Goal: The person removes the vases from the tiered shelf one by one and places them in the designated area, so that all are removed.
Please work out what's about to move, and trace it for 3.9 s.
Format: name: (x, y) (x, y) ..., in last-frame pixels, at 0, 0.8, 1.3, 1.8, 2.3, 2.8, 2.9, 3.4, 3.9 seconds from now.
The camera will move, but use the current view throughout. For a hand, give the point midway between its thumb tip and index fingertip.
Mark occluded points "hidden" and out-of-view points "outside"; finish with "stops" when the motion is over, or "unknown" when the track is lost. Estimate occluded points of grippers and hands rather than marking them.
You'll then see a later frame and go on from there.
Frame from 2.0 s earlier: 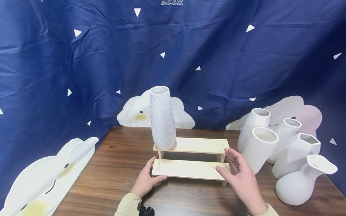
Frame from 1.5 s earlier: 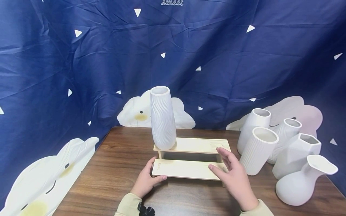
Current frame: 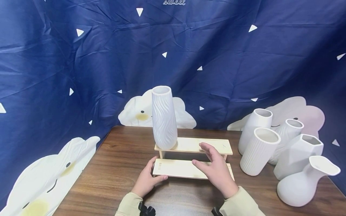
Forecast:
right hand: (200, 152) (192, 149) (187, 147) (181, 144) (174, 139) (170, 135) stops

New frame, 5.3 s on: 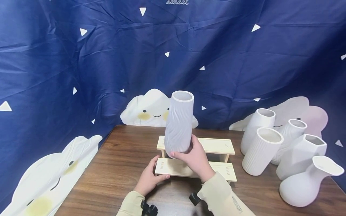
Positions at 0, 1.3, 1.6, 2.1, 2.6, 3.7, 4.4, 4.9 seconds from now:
tall white vase with wavy pattern: (180, 125) (186, 132) (188, 134) (194, 138) (203, 142) (221, 146) (234, 152) (247, 154)
right hand: (182, 142) (187, 150) (188, 152) (194, 156) (201, 161) (216, 165) (227, 170) (238, 171)

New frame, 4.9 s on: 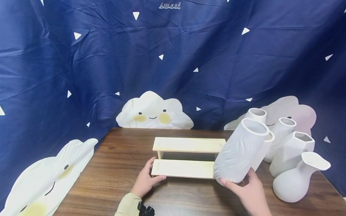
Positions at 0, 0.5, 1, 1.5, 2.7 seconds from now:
tall white vase with wavy pattern: (241, 152) (249, 155) (259, 158) (266, 163) (268, 167)
right hand: (232, 169) (240, 171) (250, 174) (259, 178) (262, 179)

